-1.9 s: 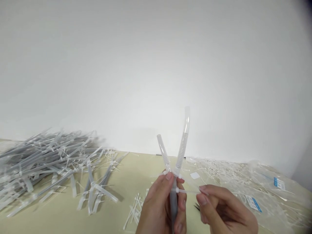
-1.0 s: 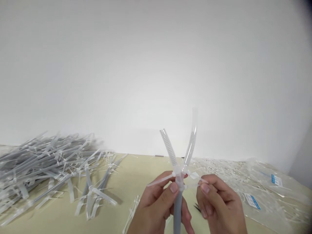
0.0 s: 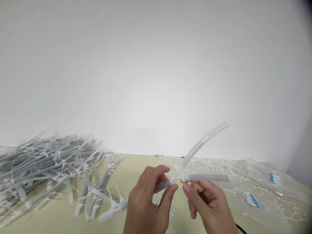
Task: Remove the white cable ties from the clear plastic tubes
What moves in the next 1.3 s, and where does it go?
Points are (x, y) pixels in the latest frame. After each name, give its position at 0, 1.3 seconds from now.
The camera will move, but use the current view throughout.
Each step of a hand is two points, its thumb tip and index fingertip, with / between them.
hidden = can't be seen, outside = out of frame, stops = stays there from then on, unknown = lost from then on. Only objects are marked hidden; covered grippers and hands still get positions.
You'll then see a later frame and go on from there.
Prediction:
left hand: (173, 183)/(169, 174) (174, 186)/(174, 170)

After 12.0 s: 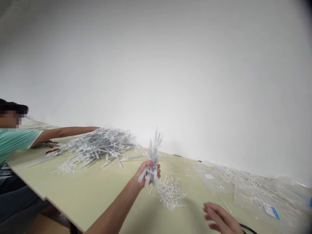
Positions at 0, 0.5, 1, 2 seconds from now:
bundle of clear tubes with ties: (153, 162) (171, 176) (170, 186) (177, 194)
left hand: (156, 164)/(157, 166) (178, 194)/(173, 178) (166, 178)/(173, 182) (171, 196)/(174, 190)

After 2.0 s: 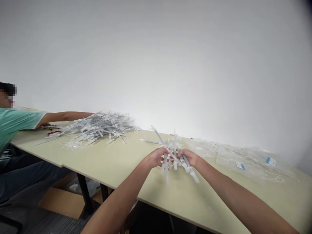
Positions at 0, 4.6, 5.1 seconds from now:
bundle of clear tubes with ties: (173, 156) (166, 165) (166, 165)
left hand: (169, 155)/(172, 153) (151, 166)/(152, 167) (151, 170)/(153, 169)

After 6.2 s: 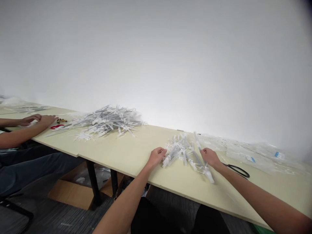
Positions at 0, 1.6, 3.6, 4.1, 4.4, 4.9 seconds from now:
left hand: (167, 150)/(167, 153) (164, 157)/(166, 158) (166, 152)/(166, 155) (166, 152)/(166, 155) (166, 152)/(166, 155) (172, 140)/(170, 143)
right hand: (199, 151)/(201, 154) (168, 143)/(171, 144) unknown

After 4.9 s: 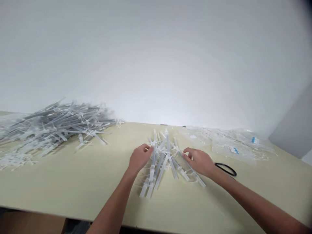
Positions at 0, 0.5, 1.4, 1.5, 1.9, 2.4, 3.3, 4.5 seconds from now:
small bunch of tied clear tubes: (153, 166) (150, 157) (148, 142) (147, 142) (148, 143) (144, 144) (134, 143) (129, 144)
clear tube with white ties: (192, 168) (186, 155) (173, 138) (170, 137) (154, 142) (148, 142) hidden hidden
clear tube with white ties: hidden hidden (160, 147) (160, 147) (160, 147) (160, 147) (162, 152) (153, 134)
left hand: (152, 151)/(150, 154) (154, 148)/(153, 148) (151, 140)/(152, 141) (150, 139)/(151, 140) (151, 141)/(152, 138) (148, 139)/(146, 139) (136, 138)/(134, 134) (130, 139)/(131, 134)
right hand: (185, 158)/(184, 158) (180, 143)/(184, 146) (169, 129)/(168, 132) (166, 128)/(164, 131) (152, 134)/(150, 135) (152, 130)/(150, 135) (166, 139)/(166, 140) (168, 123)/(164, 125)

